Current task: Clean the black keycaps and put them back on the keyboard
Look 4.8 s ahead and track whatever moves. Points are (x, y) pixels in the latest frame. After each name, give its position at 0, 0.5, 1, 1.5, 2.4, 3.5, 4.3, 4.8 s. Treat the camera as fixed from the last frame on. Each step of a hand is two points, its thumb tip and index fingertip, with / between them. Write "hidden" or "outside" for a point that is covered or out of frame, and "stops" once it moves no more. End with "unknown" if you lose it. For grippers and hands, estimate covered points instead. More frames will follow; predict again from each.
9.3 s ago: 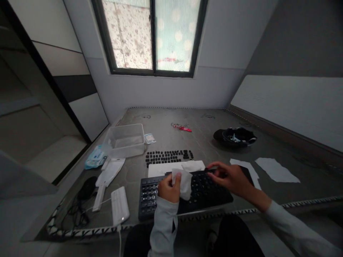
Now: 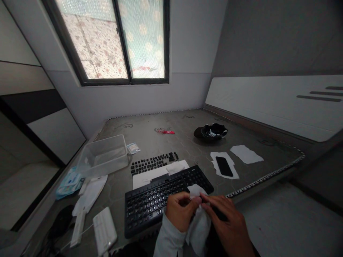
white cleaning wipe: (198, 218) (201, 223) (175, 198) (172, 198) (174, 198) (176, 196) (175, 193) (171, 195)
black keycap: hidden (202, 199) (212, 193) (193, 192) (193, 192) hidden hidden hidden
left hand: (201, 197)/(199, 204) (202, 203)/(201, 207) (167, 187)/(166, 187) (165, 185)/(164, 186) (166, 185)/(165, 185) (164, 186)/(164, 187) (159, 186)/(157, 186) (154, 187)/(152, 193)
right hand: (204, 206)/(200, 198) (202, 203)/(203, 200) (212, 194)/(212, 193) (194, 192)/(193, 193) (193, 192)/(193, 193) (196, 187)/(192, 188) (198, 158)/(196, 159) (181, 160)/(180, 160)

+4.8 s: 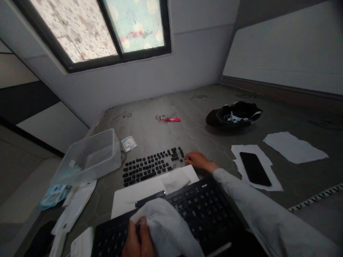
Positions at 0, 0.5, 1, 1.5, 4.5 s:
white cleaning wipe: (167, 228) (167, 230) outside hidden hidden
black keycap: (181, 161) (188, 157) outside hidden hidden
left hand: (139, 218)/(139, 221) (140, 218)/(140, 221) outside unknown
right hand: (187, 162)/(185, 161) (189, 159)/(187, 158) outside unknown

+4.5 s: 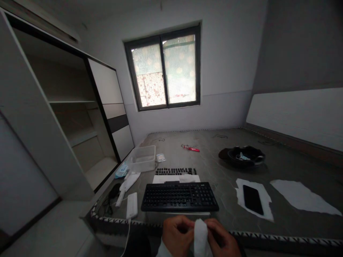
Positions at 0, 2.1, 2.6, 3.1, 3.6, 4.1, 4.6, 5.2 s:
white cleaning wipe: (200, 237) (201, 239) (196, 235) (196, 232) (198, 237) (201, 228) (198, 231) (180, 214)
left hand: (199, 227)/(196, 230) (208, 235)/(203, 234) (203, 230)/(203, 233) (195, 226)/(197, 223) (194, 224)/(194, 221) (193, 220)/(196, 229) (194, 226)/(197, 219) unknown

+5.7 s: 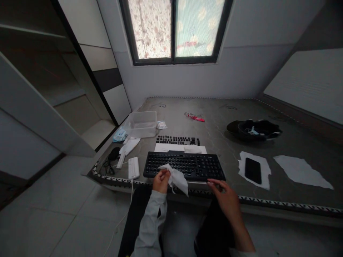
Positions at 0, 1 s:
black keycap: (208, 181) (197, 173)
right hand: (209, 182)/(209, 181) (198, 171)/(198, 173)

